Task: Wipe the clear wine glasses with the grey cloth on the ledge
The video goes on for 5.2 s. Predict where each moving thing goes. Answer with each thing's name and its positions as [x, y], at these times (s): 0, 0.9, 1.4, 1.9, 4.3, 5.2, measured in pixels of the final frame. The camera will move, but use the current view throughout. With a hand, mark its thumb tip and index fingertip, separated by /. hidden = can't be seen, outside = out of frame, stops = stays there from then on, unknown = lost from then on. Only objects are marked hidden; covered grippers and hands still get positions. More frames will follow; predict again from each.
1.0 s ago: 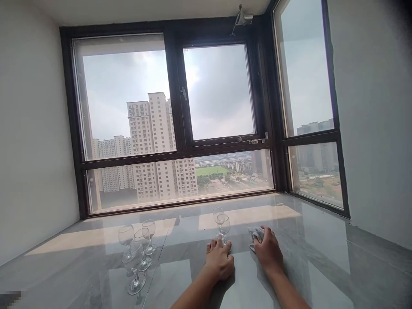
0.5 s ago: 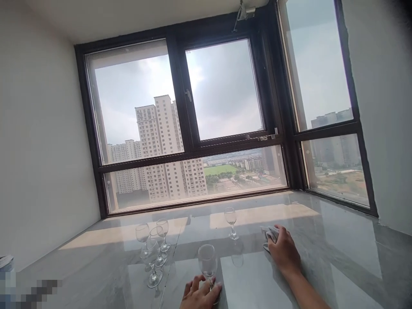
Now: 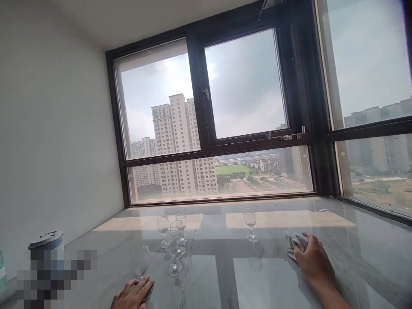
clear wine glass: [142, 264] [158, 238] stops
clear wine glass: [250, 226] [250, 226] [250, 226] [250, 226] hidden [149, 256]
left hand: [142, 299]/[154, 276] [159, 258]/[167, 250] [150, 281]/[159, 265] [257, 263]/[259, 244] unknown

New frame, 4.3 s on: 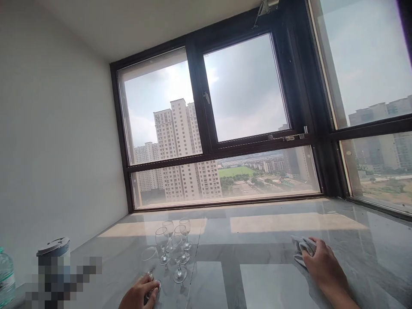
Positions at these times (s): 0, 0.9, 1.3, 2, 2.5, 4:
grey cloth: [304, 250] [301, 250] [302, 249] [301, 249] [300, 251] [224, 234]
clear wine glass: [178, 259] [178, 259] [178, 259] [182, 255] [225, 240] [222, 239]
right hand: [305, 245]/[308, 240] [305, 244]/[306, 240] [304, 244]/[306, 240] [305, 245]/[306, 240] [303, 248]/[310, 239] [224, 234]/[232, 225]

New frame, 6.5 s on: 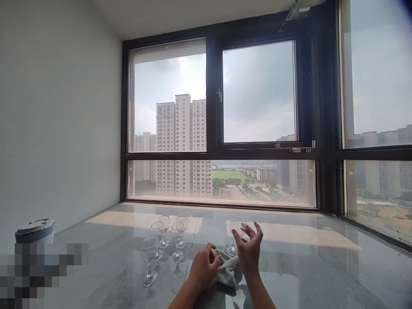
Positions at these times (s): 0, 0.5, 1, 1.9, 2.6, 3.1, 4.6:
grey cloth: [226, 270] [222, 269] [222, 269] [212, 265] [214, 262] [217, 249] [214, 255]
clear wine glass: [236, 235] [251, 238] stops
clear wine glass: [178, 239] [178, 239] [174, 240] [196, 239] [202, 237] [196, 236] [193, 232]
left hand: [218, 259]/[218, 253] [187, 240]/[189, 239] [182, 236]/[169, 230] [192, 246]/[190, 232] [197, 245]/[198, 234] [196, 242]/[193, 234] [199, 233]/[201, 233]
right hand: [235, 227]/[254, 222] [247, 232]/[264, 226] [248, 232]/[263, 226] [219, 267]/[216, 241] [217, 265]/[217, 240] [226, 253]/[223, 229] [216, 260]/[213, 238]

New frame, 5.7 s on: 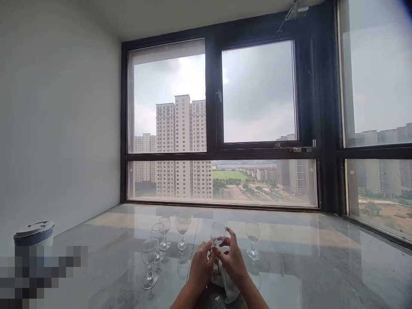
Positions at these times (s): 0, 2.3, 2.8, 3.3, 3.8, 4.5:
grey cloth: [225, 282] [214, 268] [214, 268] [209, 267] [211, 265] [212, 262]
clear wine glass: [218, 239] [254, 244] [254, 252] stops
clear wine glass: [182, 231] [191, 232] [195, 235] [196, 235] stops
left hand: [217, 249]/[218, 242] [192, 240]/[193, 245] [193, 242]/[191, 237] [199, 243]/[200, 245] stops
right hand: [216, 244]/[225, 227] [248, 240]/[265, 233] [248, 242]/[264, 230] [217, 261]/[215, 240] unknown

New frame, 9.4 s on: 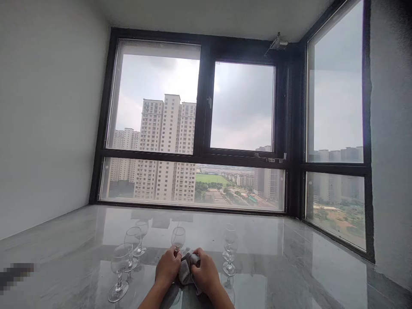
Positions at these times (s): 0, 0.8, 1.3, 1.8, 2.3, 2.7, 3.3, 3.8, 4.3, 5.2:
right hand: [197, 268]/[192, 257] [197, 268]/[192, 257] [196, 268]/[192, 258] [197, 268]/[192, 258] [196, 268]/[192, 257] [197, 268]/[192, 258] [197, 268]/[192, 259] [196, 266]/[192, 259] [196, 275]/[194, 252] [200, 264]/[201, 246]

